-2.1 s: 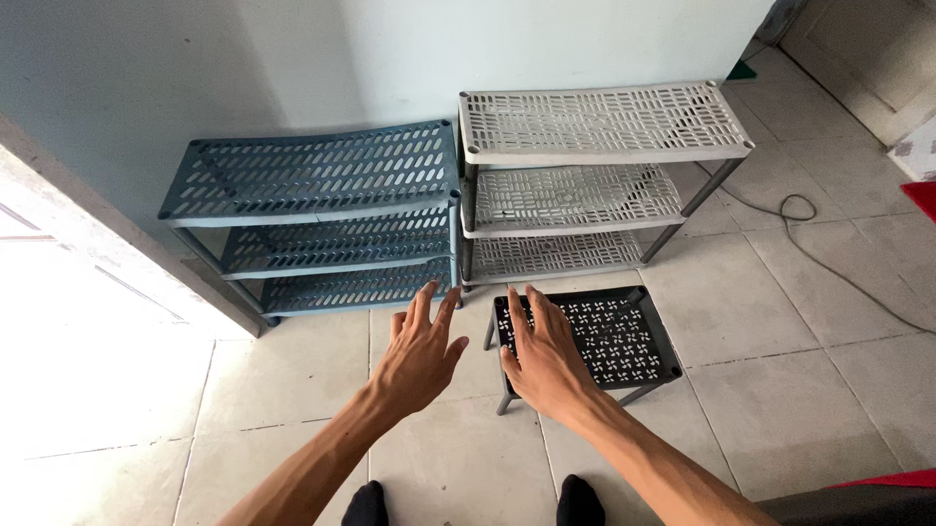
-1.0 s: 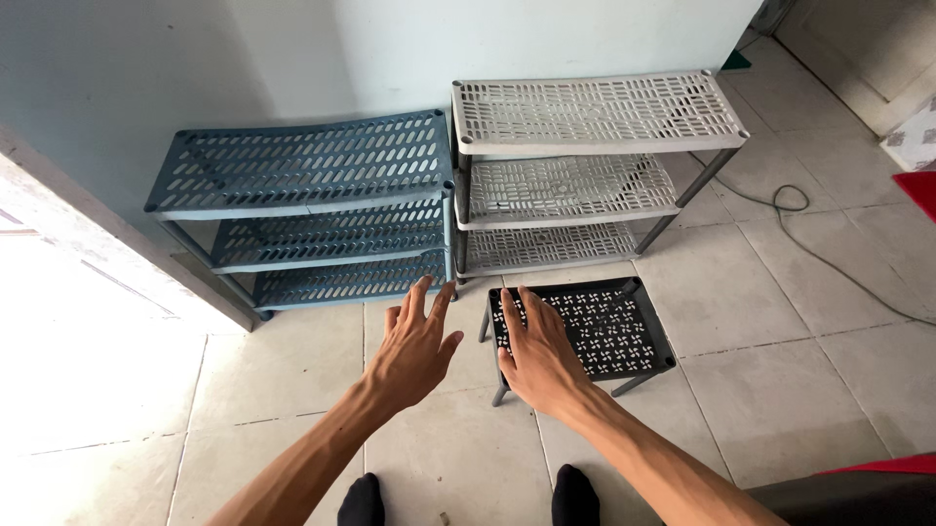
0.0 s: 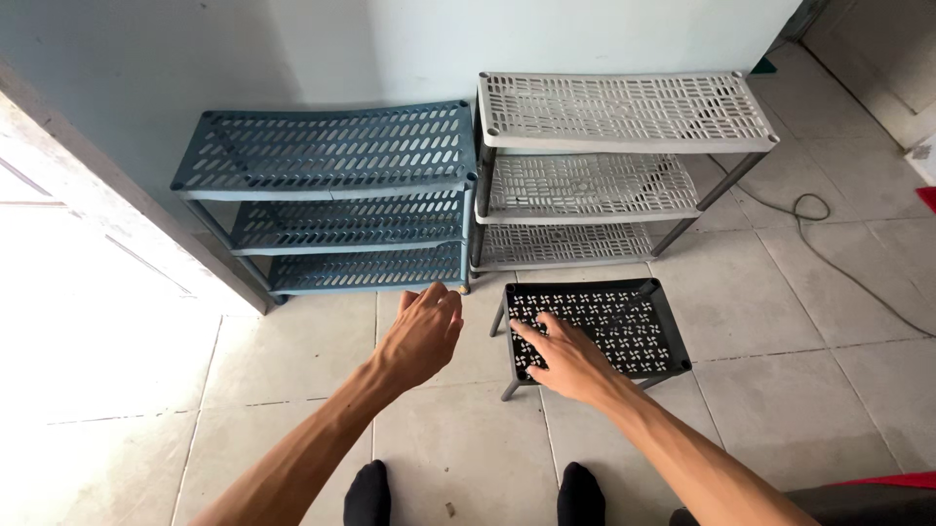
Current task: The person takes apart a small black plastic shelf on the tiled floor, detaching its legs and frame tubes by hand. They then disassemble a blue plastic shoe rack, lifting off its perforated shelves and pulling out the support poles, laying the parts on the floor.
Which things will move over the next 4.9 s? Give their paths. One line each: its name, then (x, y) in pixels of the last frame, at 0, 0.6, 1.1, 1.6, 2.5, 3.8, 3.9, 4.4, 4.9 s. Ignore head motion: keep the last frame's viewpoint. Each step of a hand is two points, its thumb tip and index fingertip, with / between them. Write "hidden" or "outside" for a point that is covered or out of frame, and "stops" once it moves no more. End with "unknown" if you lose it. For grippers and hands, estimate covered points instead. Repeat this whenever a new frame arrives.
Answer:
black perforated plastic shelf: (597, 330) (590, 319) (537, 320) (524, 305) (462, 335) (429, 330) (422, 334) (421, 321) (434, 297)
black plastic leg tube: hidden hidden hidden hidden (582, 310) (555, 316) (542, 308) (559, 309) (537, 317)
left hand: (458, 320)/(455, 320) (458, 328)/(459, 320) (474, 322)/(476, 291) (490, 319)/(497, 260) (486, 297)/(467, 296) (450, 289)/(431, 291) (446, 294)/(434, 296) (427, 275)/(415, 282) (434, 262)/(428, 246)
right hand: (527, 368)/(512, 316) (532, 365)/(506, 362) (529, 310)/(526, 276) (529, 315)/(518, 280) (504, 288)/(507, 273) (533, 272)/(514, 256) (551, 262)/(533, 256) (515, 292)/(518, 291) (489, 352)/(487, 337)

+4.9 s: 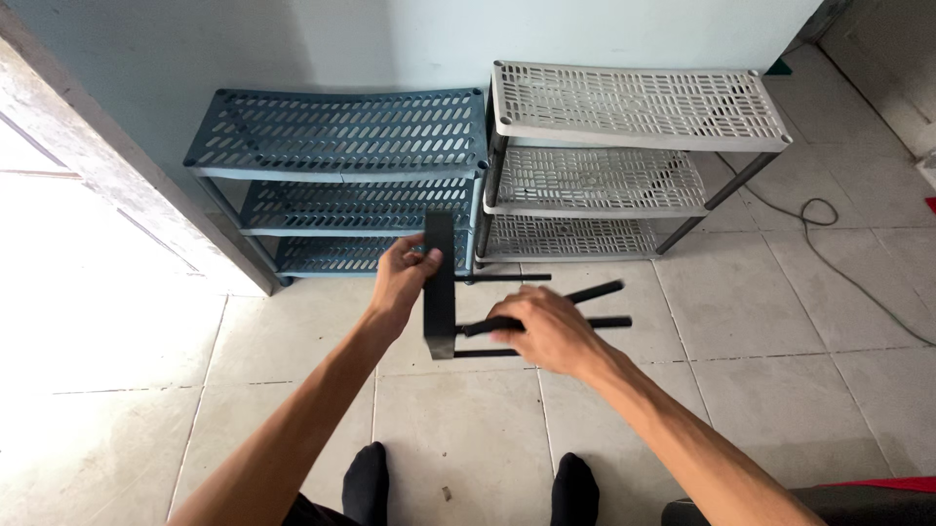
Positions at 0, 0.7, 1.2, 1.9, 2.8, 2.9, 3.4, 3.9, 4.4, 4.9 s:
black perforated plastic shelf: (439, 285) (446, 328) (446, 322) (432, 320) (439, 289) (438, 288) (424, 288) (391, 293) stops
black plastic leg tube: (541, 308) (564, 279) (573, 280) (583, 306) (567, 309) (562, 311) (553, 320) (555, 325) (558, 326) (566, 359)
black plastic leg tube: hidden hidden hidden (509, 303) (512, 330) (517, 331) (504, 329) (468, 308) stops
left hand: (439, 250)/(433, 234) (467, 290)/(472, 263) (464, 285)/(468, 259) (442, 299)/(451, 280) (454, 338)/(457, 306) (461, 335)/(470, 310) (436, 337)/(464, 310) (444, 333)/(458, 314) (522, 340)/(519, 336) (510, 360)/(500, 323)
right hand: (492, 341)/(491, 327) (515, 296)/(506, 269) (521, 253)/(525, 229) (546, 292)/(552, 283) (557, 280)/(557, 269) (559, 278)/(560, 267) (557, 287)/(559, 276) (570, 290)/(572, 275) (590, 318)/(618, 299) (561, 356)/(567, 353)

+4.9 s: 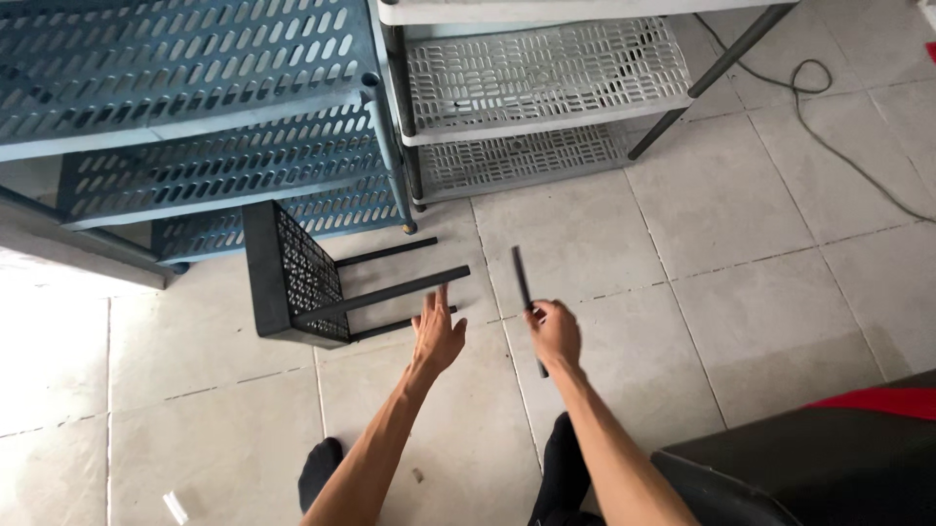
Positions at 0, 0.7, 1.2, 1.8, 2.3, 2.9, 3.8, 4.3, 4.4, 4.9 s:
black plastic leg tube: (529, 311) (505, 311) stops
black plastic leg tube: (383, 294) (383, 294) (383, 294) (383, 294) (383, 294) (383, 294) (396, 289) (401, 290) (402, 295) (407, 282)
left hand: (465, 322)/(448, 280) (456, 331)/(446, 293) (454, 335)/(443, 293) (447, 337)/(452, 308) (342, 324)/(369, 298) (305, 332)/(314, 292) (298, 333)/(303, 300) (296, 329)/(307, 304) (295, 330)/(306, 306) (307, 331)/(313, 302)
right hand: (523, 311)/(531, 305) (500, 315)/(513, 309) (494, 320)/(514, 307) (497, 309)/(515, 279) (455, 292)/(453, 244) (398, 335)/(372, 280) (345, 315)/(339, 296) (355, 308)/(342, 296) (341, 312)/(337, 300) (358, 308)/(349, 295)

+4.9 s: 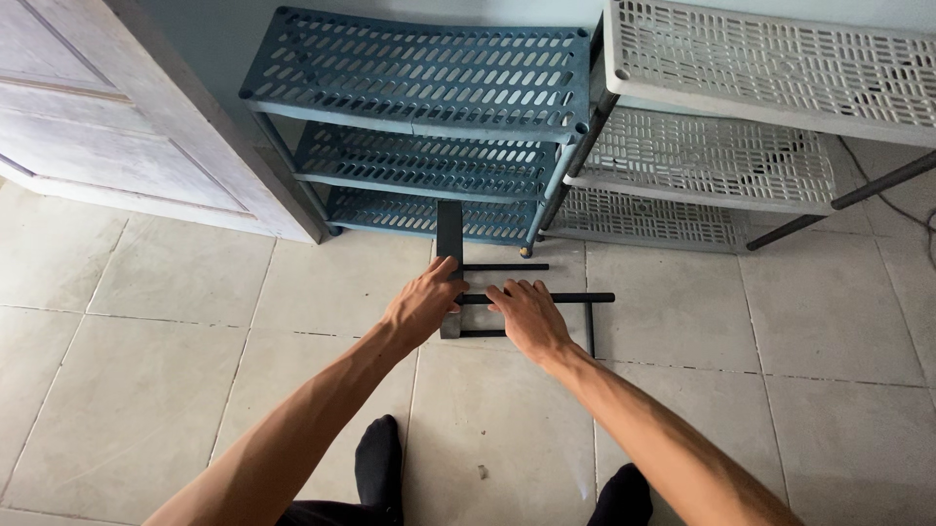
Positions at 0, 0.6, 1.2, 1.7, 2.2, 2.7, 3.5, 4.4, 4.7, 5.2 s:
right hand: (495, 307)/(489, 294) (476, 306)/(480, 297) (479, 301)/(479, 302) (480, 305)/(474, 296) (473, 302)/(477, 301) (472, 305)/(472, 301) (476, 302)/(476, 309) (479, 305)/(475, 304) (481, 303)/(486, 307) (476, 304)/(474, 296)

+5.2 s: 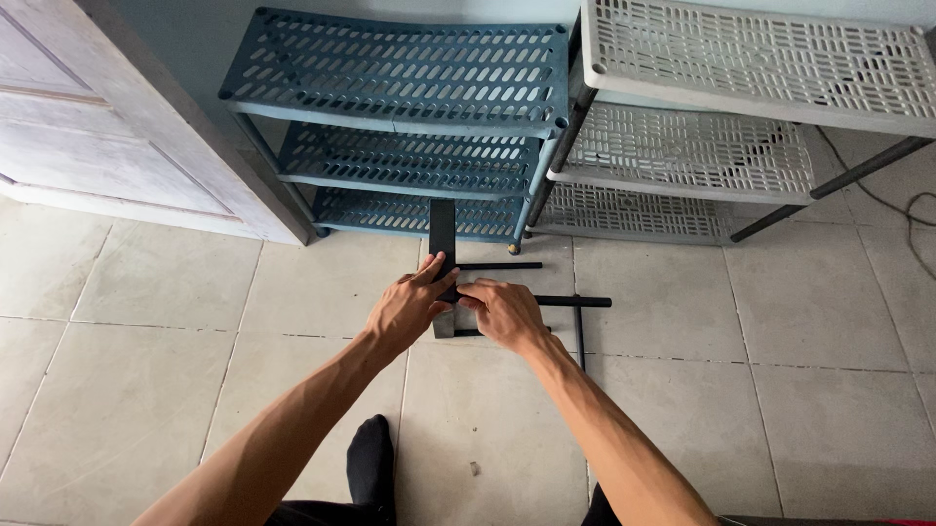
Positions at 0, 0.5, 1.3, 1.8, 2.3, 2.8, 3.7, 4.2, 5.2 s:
black perforated plastic shelf: (443, 263) (440, 263) (441, 274) (441, 274) (441, 274) (441, 274) (441, 274) (441, 274) (443, 322)
black plastic leg tube: (535, 300) (528, 306) (585, 297) (625, 317) (606, 349) (596, 350) stops
left hand: (447, 310)/(455, 271) (447, 309)/(453, 270) (538, 340)/(525, 343) (558, 318)/(552, 298) (560, 344)/(563, 314) (552, 343)/(555, 312) (539, 337)/(542, 303) (495, 335)/(513, 311) (437, 281)/(432, 249)
right hand: (463, 298)/(460, 291) (482, 290)/(478, 275) (602, 272)/(592, 253) (623, 306)/(621, 289) (597, 346)/(607, 336) (587, 348)/(596, 341) (586, 346)/(599, 339) (544, 330)/(554, 308) (484, 372)/(490, 331)

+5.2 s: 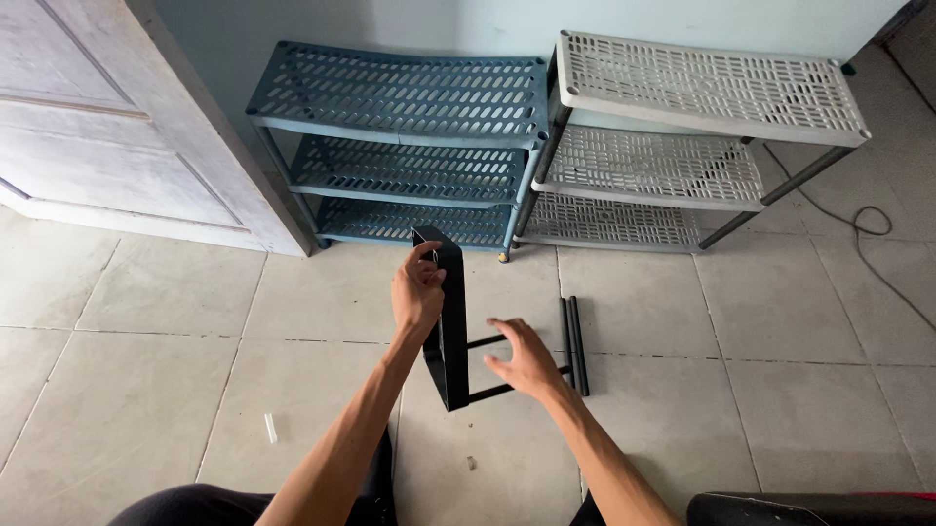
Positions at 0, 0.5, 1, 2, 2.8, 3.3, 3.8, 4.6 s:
black perforated plastic shelf: (445, 317) (451, 293) (463, 303) (476, 303) stops
left hand: (441, 273)/(436, 244) (443, 256)/(430, 233) (460, 299)/(454, 267) (470, 364)/(477, 324) (468, 374)/(484, 334) stops
right hand: (484, 356)/(489, 320) (482, 404)/(482, 372) (494, 392)/(494, 383) (493, 368)/(495, 360) (486, 373)/(489, 359) (491, 367)/(489, 360) (488, 369)/(492, 355) (489, 363)/(489, 352)

